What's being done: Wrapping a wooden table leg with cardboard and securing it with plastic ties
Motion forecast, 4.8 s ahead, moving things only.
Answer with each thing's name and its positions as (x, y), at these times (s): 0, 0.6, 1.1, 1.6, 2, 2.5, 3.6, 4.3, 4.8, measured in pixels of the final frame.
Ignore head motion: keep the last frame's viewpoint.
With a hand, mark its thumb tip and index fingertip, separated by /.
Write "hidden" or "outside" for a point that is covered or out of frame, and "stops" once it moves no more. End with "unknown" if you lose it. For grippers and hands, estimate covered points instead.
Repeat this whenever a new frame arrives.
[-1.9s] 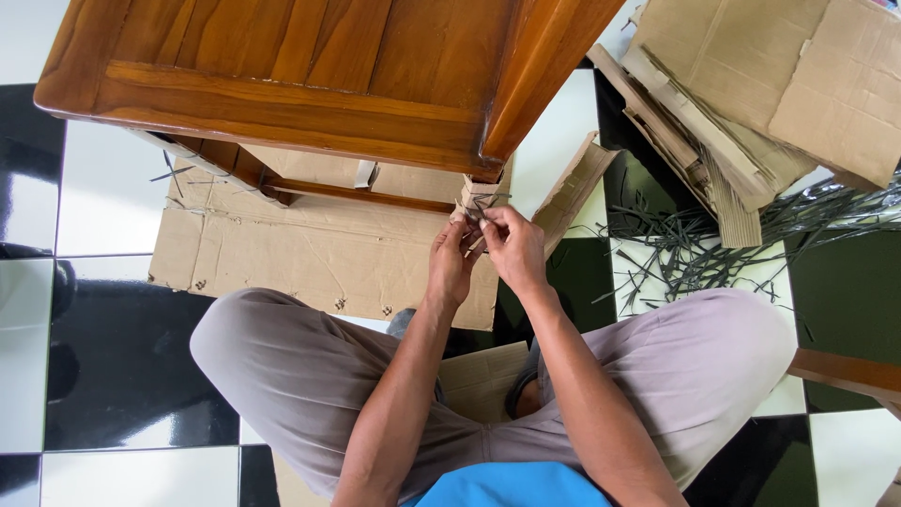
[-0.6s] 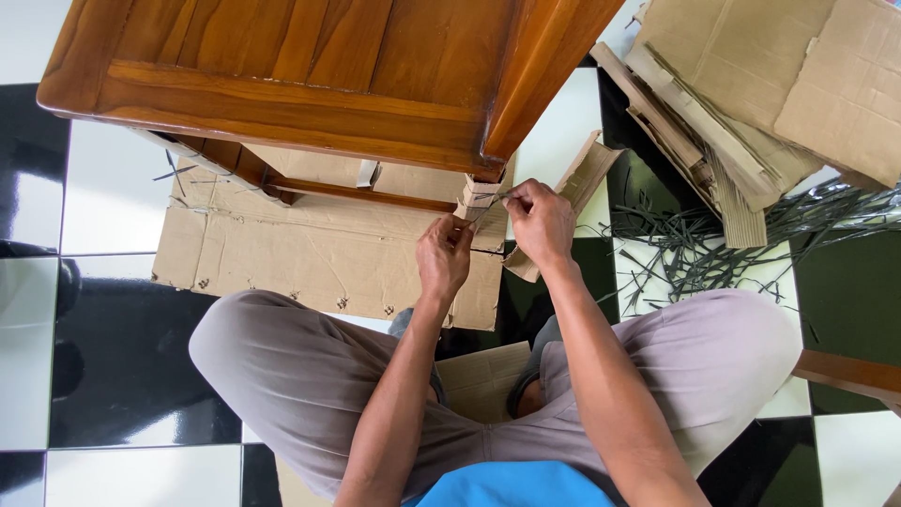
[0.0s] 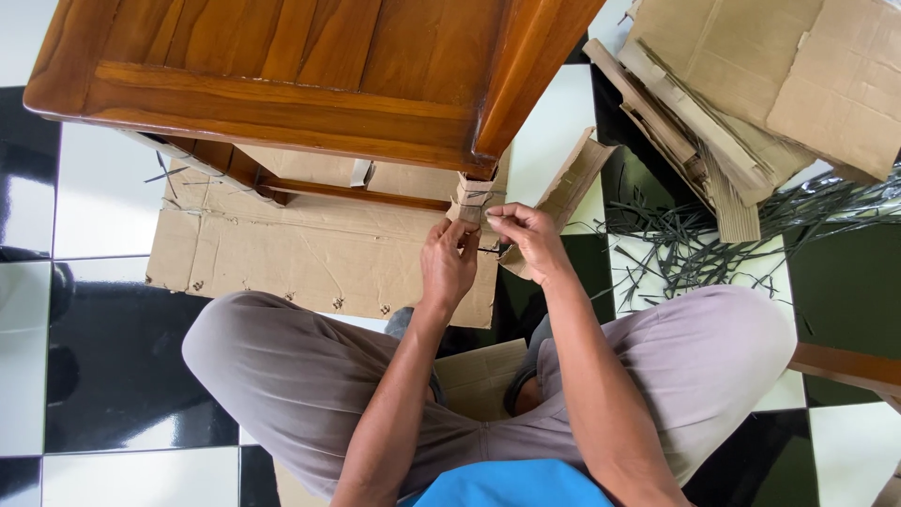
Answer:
left hand: (477, 235)/(477, 235) (475, 218)/(479, 219) (471, 211)/(481, 207) (470, 209)/(475, 204) (472, 209)/(475, 204) (472, 209)/(476, 204) (463, 211)/(466, 206) (486, 210)/(468, 214) (475, 213)/(466, 224)
right hand: (490, 221)/(487, 211) (480, 217)/(476, 208) (488, 215)/(481, 211) (485, 215)/(483, 207) (485, 212)/(486, 209) (483, 214)/(478, 209) (491, 210)/(489, 208) (487, 224)/(486, 222) (524, 233)/(525, 232)

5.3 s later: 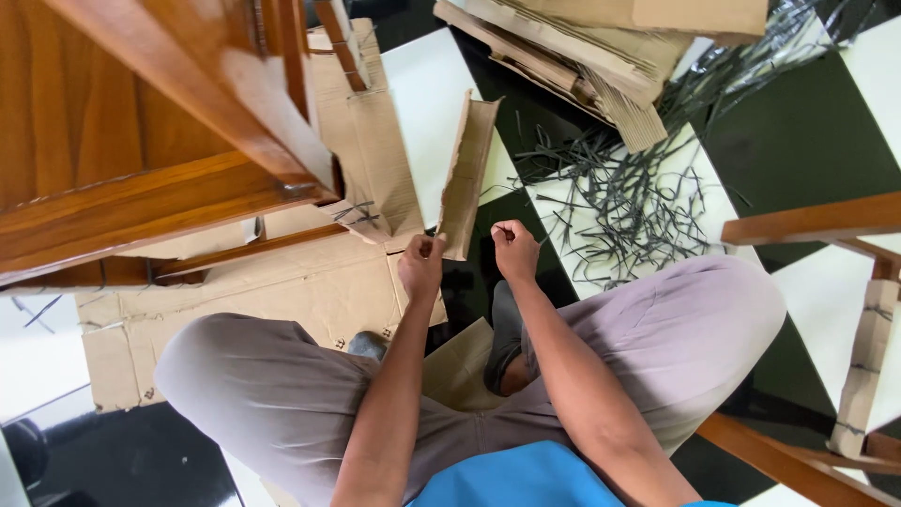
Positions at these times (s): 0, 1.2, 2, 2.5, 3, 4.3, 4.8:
black plastic tie: hidden hidden hidden (587, 245) (510, 238) (364, 171) (334, 194)
left hand: (443, 238)/(436, 245) (487, 247)/(489, 253) (497, 272)/(497, 260) (506, 278)/(507, 270) (502, 242)/(500, 234) (323, 208)/(309, 189) (331, 206)/(328, 199)
right hand: (497, 231)/(496, 230) (488, 261)/(483, 264) (543, 244)/(549, 241) (588, 251)/(597, 255) (528, 230)/(534, 215) (363, 168)/(364, 168) (346, 179)/(353, 187)

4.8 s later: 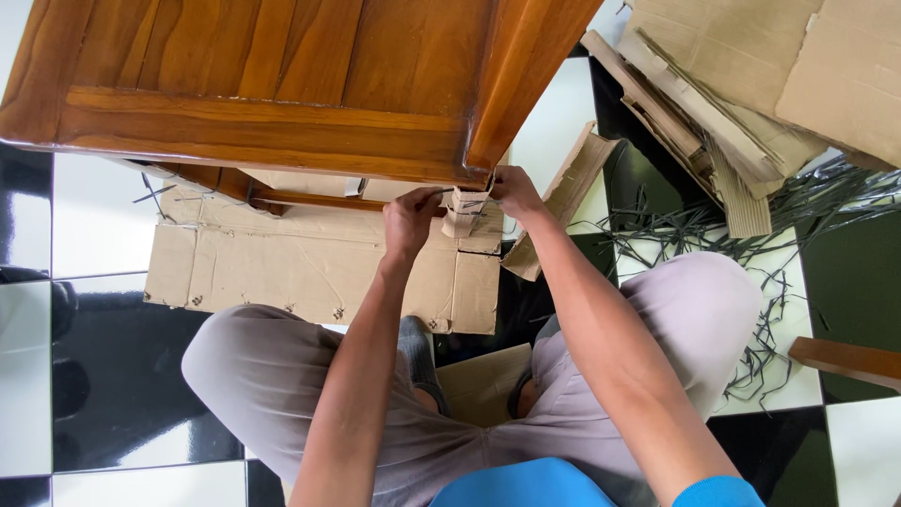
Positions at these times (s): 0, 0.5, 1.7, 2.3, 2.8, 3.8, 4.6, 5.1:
black plastic tie: (453, 189) (465, 218) (469, 245) (473, 242) (478, 244) (471, 240) stops
left hand: (445, 198)/(445, 191) (447, 223)/(451, 227) (470, 237)/(467, 238) (471, 244)/(469, 237) (473, 241)/(472, 240) (470, 251)/(471, 248) (464, 237)/(466, 236) (468, 244)/(468, 235)
right hand: (470, 179)/(473, 188) (488, 210)/(485, 213) (469, 266)/(469, 265) (478, 248)/(477, 246) (492, 257)/(492, 256) (478, 249)/(465, 238) (479, 238)/(477, 233) (471, 243)/(468, 237)

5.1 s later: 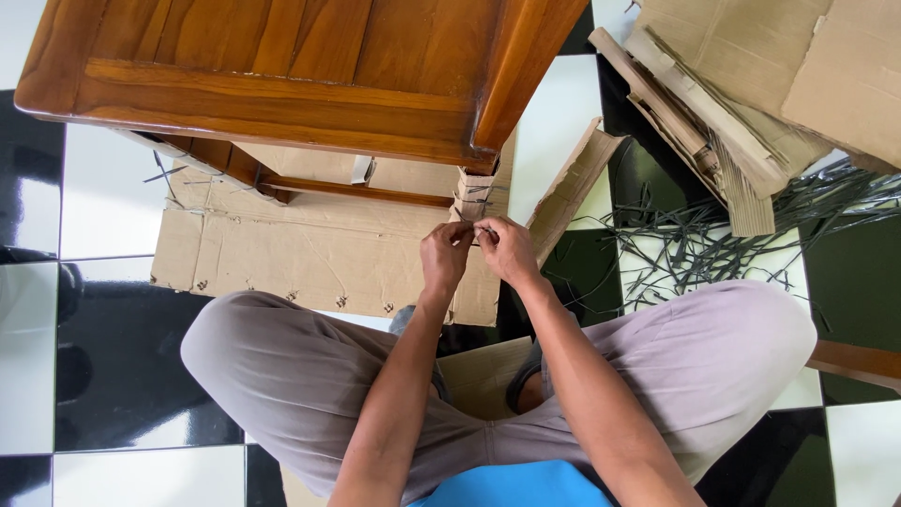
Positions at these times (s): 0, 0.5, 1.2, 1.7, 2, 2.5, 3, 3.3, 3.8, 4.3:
right hand: (475, 233)/(472, 227) (490, 211)/(493, 210) (491, 204)/(493, 202) (493, 203)/(496, 203) (482, 229)/(474, 232) (474, 220)/(477, 223) (474, 225)/(473, 219) (480, 225)/(469, 218) (475, 226)/(468, 220) (474, 221)/(479, 218)

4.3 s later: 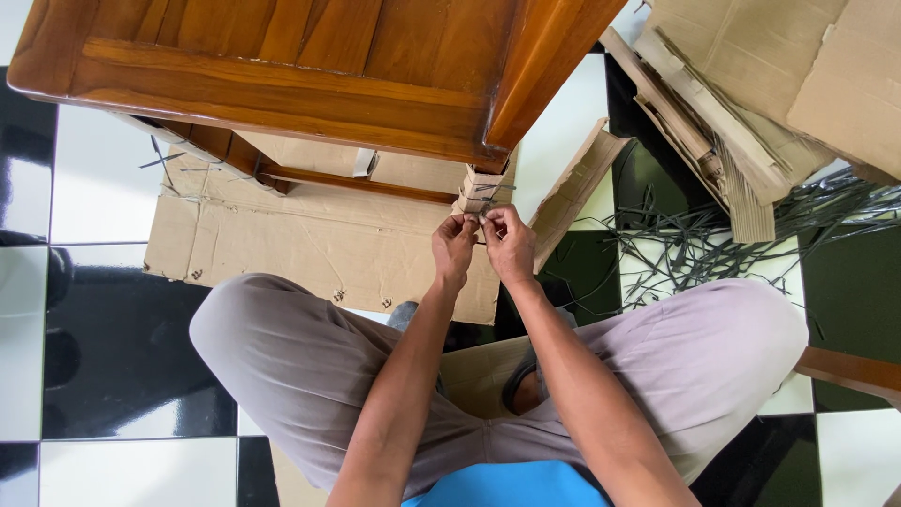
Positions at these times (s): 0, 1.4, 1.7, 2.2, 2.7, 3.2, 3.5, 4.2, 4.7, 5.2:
black plastic tie: (477, 217) (481, 216) (478, 215) (455, 215) stops
black plastic tie: hidden hidden hidden hidden hidden (569, 297) (580, 279) (561, 273) (559, 290) (579, 299)
left hand: (474, 220)/(476, 220) (466, 219)/(470, 220) (460, 220)/(466, 220) (491, 241)/(492, 240) (539, 279)/(529, 277) (540, 253)/(529, 248) (561, 260)/(562, 258) (560, 263)/(562, 255) (552, 280)/(553, 272) (577, 281)/(575, 279)
right hand: (483, 218)/(488, 216) (496, 217)/(498, 212) (502, 214)/(507, 215) (505, 258)/(507, 258) (593, 290)/(598, 285) (588, 298)/(591, 287) (607, 274)/(606, 263) (560, 283)/(555, 276) (581, 320)/(591, 315) (603, 298)/(609, 280)

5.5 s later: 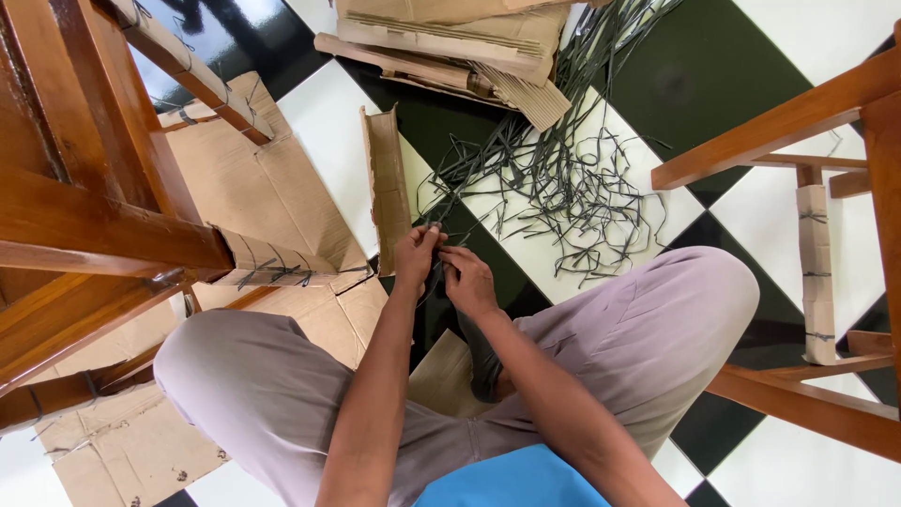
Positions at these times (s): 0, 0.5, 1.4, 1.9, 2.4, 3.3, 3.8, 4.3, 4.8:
black plastic tie: (445, 242) (449, 247) (382, 253) (314, 248) (345, 236) (281, 273) (345, 261) (337, 278) (324, 291)
left hand: (434, 228)/(440, 229) (423, 217)/(428, 212) (387, 251)/(386, 245) (320, 306)/(318, 300) (288, 290)/(275, 280) (293, 280)/(288, 270) (306, 288)/(306, 286) (322, 278)/(321, 273) (325, 284)/(326, 283)
right hand: (446, 262)/(435, 254) (483, 253)/(473, 250) (371, 225)/(374, 230) (317, 199)/(325, 206) (327, 200)/(329, 208) (257, 258)/(270, 266) (387, 204)/(389, 207) (332, 267)/(335, 269) (317, 303)/(324, 306)

